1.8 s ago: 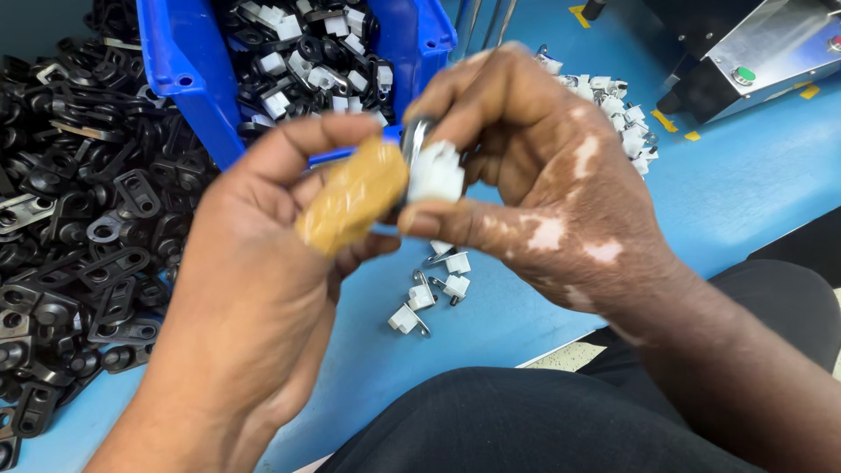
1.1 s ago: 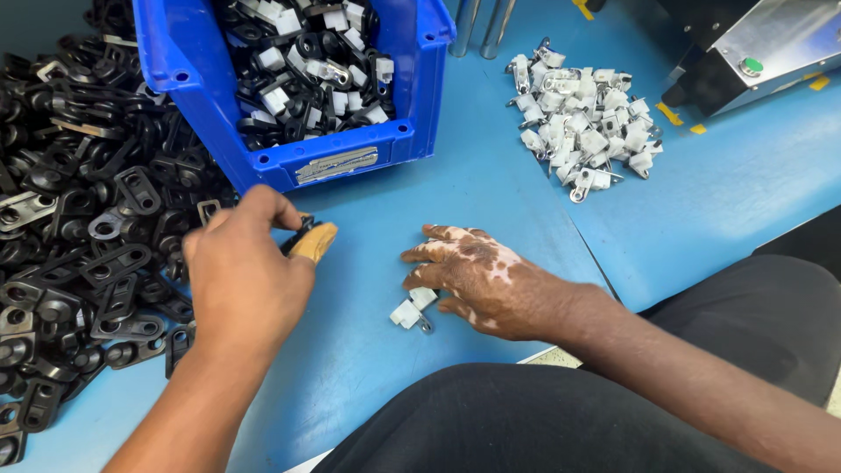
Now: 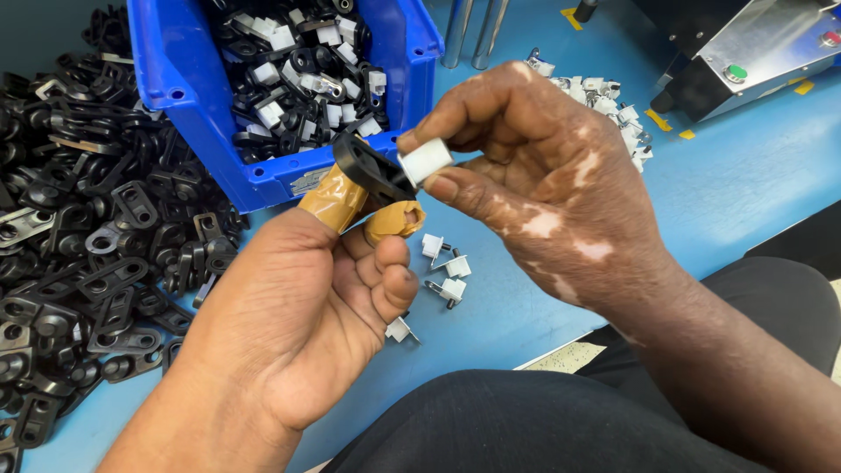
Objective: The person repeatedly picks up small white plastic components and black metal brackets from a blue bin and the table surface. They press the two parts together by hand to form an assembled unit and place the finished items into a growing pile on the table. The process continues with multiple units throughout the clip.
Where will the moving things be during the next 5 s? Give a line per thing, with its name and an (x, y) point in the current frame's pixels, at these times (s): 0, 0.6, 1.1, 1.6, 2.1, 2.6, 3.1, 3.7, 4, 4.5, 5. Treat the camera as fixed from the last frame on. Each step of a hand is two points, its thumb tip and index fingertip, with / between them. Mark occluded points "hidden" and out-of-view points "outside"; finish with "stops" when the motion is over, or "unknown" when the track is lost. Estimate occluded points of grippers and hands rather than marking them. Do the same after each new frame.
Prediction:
white plastic switch: (424, 162) (422, 113) (431, 141) (475, 98) (515, 108) (479, 96) (462, 130) (467, 167) (491, 142) hidden hidden
black oval bracket: (372, 168) (394, 142) (407, 206) (439, 134) (456, 120) (443, 105) (430, 89) (477, 104) (476, 101) hidden hidden
left hand: (347, 177)/(381, 187) (400, 165)/(379, 87) (420, 94)/(412, 50) (411, 133)/(397, 81) (389, 130)/(377, 94) (396, 106)/(366, 48) (408, 78)/(382, 15) (441, 111)/(410, 58) (414, 143)/(409, 84) (265, 260)/(248, 232) (304, 285)/(294, 260)
right hand: (434, 187)/(437, 133) (421, 143)/(422, 89) (430, 179)/(457, 103) (461, 163)/(520, 76) (458, 135)/(496, 73) (448, 124)/(470, 69) (428, 173)/(485, 98) (419, 223)/(514, 109) (431, 203)/(510, 101) (423, 156)/(436, 110) (429, 257)/(430, 240)

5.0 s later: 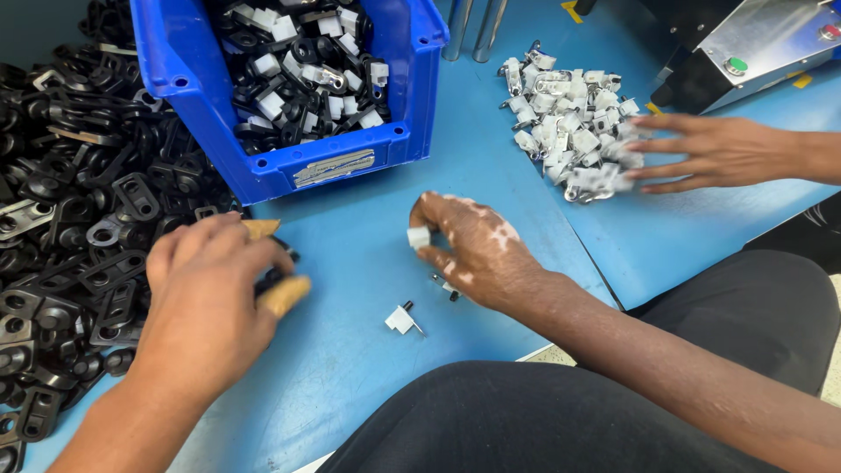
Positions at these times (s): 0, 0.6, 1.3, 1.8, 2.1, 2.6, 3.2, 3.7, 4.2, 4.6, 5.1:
white plastic switch: (419, 238) (428, 183) (418, 152) hidden hidden hidden hidden hidden hidden hidden (474, 153)
black oval bracket: (273, 269) (371, 237) (427, 201) (412, 202) (442, 135) (453, 109) (436, 98) (422, 88) (477, 126) (464, 124) (431, 144)
left hand: (298, 283)/(286, 258) (335, 217)/(356, 208) (371, 172)/(385, 152) (407, 137)/(401, 93) (411, 122)/(397, 68) (392, 94)/(389, 71) (437, 78)/(409, 27) (408, 33)/outside (453, 76)/(424, 2) (442, 121)/(435, 32) (333, 187)/(381, 158)
right hand: (424, 253)/(425, 236) (424, 201)/(414, 165) (425, 174)/(408, 126) (416, 181)/(444, 97) (456, 121)/(509, 34) (477, 101)/(527, 39) (483, 81)/(503, 84) (436, 175)/(485, 71) (404, 247)/(500, 117) (424, 256)/(516, 130) (442, 235)/(485, 126)

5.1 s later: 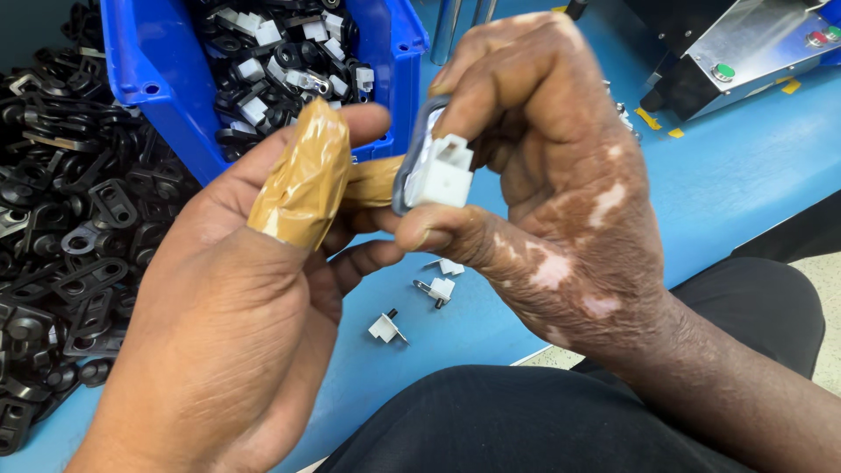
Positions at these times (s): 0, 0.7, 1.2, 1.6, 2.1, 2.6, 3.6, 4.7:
white plastic switch: (442, 173) (436, 189) (393, 242) (390, 187) (377, 217) hidden hidden hidden
black oval bracket: (415, 155) (416, 157) (378, 237) (357, 142) (356, 205) hidden hidden hidden
white plastic switch: (451, 267) (451, 267) (451, 267) (451, 267) (451, 267) (451, 267) (391, 271) hidden
black oval bracket: hidden hidden hidden hidden hidden (227, 249) (317, 262) (361, 201)
left hand: (316, 198)/(368, 167) (365, 216)/(357, 112) (325, 260)/(332, 261) (359, 208)/(349, 198) (247, 270)/(312, 209) (228, 261)/(212, 227) (290, 255)/(310, 246) (342, 203)/(338, 136)
right hand: (422, 249)/(469, 138) (408, 253)/(465, 154) (373, 291)/(383, 229) (352, 250)/(377, 150) (350, 268)/(361, 196) (430, 206)/(437, 176) (394, 295)/(407, 266) (383, 186)/(379, 161)

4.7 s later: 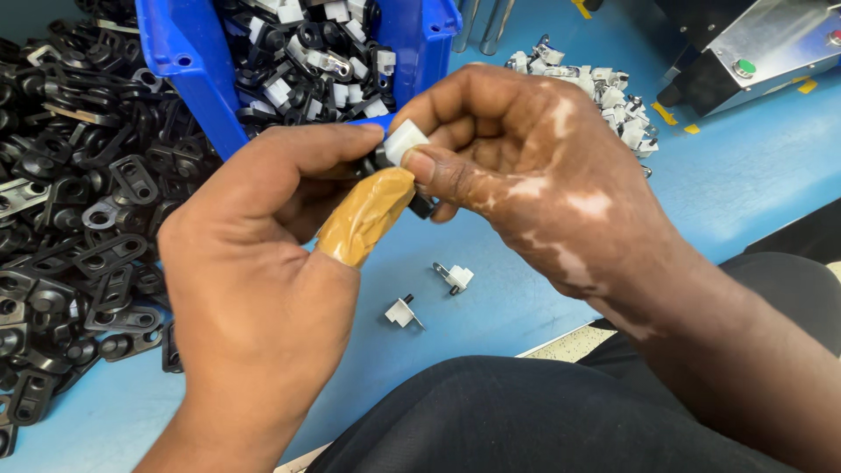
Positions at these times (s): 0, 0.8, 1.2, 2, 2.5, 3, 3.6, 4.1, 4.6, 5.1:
white plastic switch: (406, 142) (501, 93) (525, 77) (488, 107) (473, 125) (452, 174) (403, 181) (312, 79) stops
black oval bracket: (401, 181) (454, 144) (473, 111) (447, 104) (431, 99) (454, 111) (374, 182) (304, 70) stops
white plastic switch: (459, 277) (459, 277) (459, 277) (459, 277) (459, 277) (459, 277) (459, 277) (457, 280) (457, 196) (445, 176)
black oval bracket: hidden hidden hidden hidden hidden hidden hidden (277, 258) (309, 217) (379, 210)
left hand: (382, 182)/(380, 115) (426, 145)/(423, 112) (412, 145)/(405, 109) (436, 63)/(401, 9) (405, 79)/(377, 9) (405, 181)/(391, 97) (293, 265)/(274, 252) (293, 268)/(266, 250) (315, 249)/(311, 215) (351, 256)/(361, 194)
right hand: (416, 169)/(410, 145) (452, 147)/(502, 90) (488, 137)/(513, 81) (454, 129)/(463, 92) (423, 178)/(476, 71) (392, 233)/(483, 112) (385, 224)/(376, 146) (443, 304)/(438, 264) (452, 226)/(440, 197) (449, 198)/(443, 154)

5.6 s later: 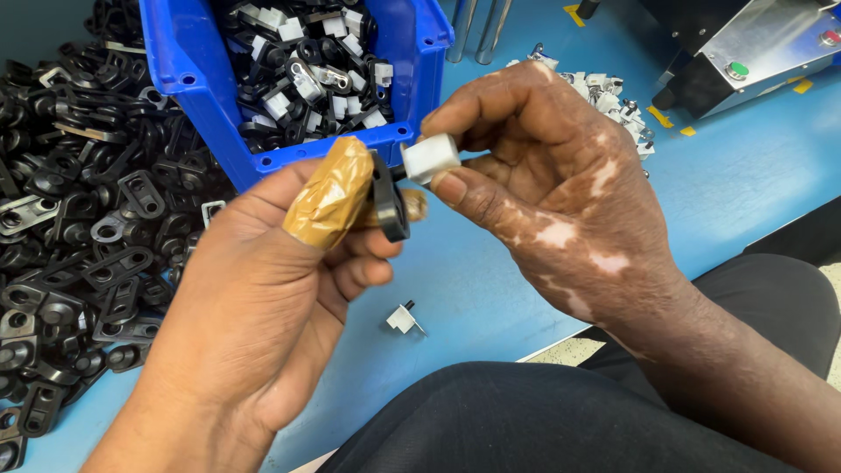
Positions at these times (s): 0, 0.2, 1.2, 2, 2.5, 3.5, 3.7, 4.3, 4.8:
white plastic switch: (430, 158) (425, 176) (436, 111) (486, 58) (516, 96) (452, 165) (455, 191) (466, 175) hidden
black oval bracket: (386, 197) (369, 183) (406, 186) (433, 103) (430, 111) (426, 124) (453, 136) (452, 141) hidden
left hand: (341, 172)/(379, 178) (340, 165)/(388, 179) (430, 36)/outside (388, 107)/(380, 72) (410, 127)/(383, 69) (385, 141)/(362, 88) (444, 142)/(421, 92) (405, 167)/(427, 151) (329, 252)/(312, 219)
right hand: (447, 192)/(450, 139) (440, 199)/(434, 151) (425, 159)/(468, 83) (449, 95)/(507, 3) (467, 128)/(484, 106) (419, 224)/(478, 122) (410, 249)/(479, 138) (416, 236)/(478, 144) (404, 164)/(420, 110)

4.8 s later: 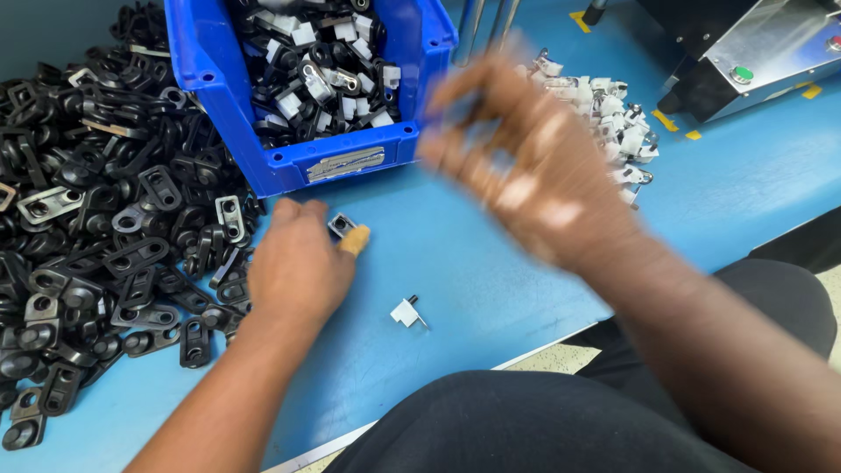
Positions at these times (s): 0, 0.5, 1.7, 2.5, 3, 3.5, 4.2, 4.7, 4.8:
white plastic switch: (405, 311) (423, 237) (445, 93) (511, 79) (552, 91) (656, 58) (531, 74) (494, 123) (506, 113)
black oval bracket: (343, 227) (349, 251) (425, 137) (454, 159) (483, 135) hidden hidden (483, 85) (487, 82)
left hand: (340, 250)/(324, 218) (348, 269)/(344, 226) (412, 157)/(397, 88) (454, 127)/(440, 80) (453, 122)/(443, 103) (528, 73)/(491, 1) (475, 30)/outside (451, 63)/(449, 32) (453, 79)/(465, 48)
right hand: (416, 164)/(433, 113) (427, 287)/(400, 233) (442, 133)/(443, 76) (460, 139)/(505, 91) (509, 139)/(569, 82) (574, 104)/(661, 57) (486, 97)/(515, 21) (464, 168)/(543, 55) (469, 171)/(552, 64)

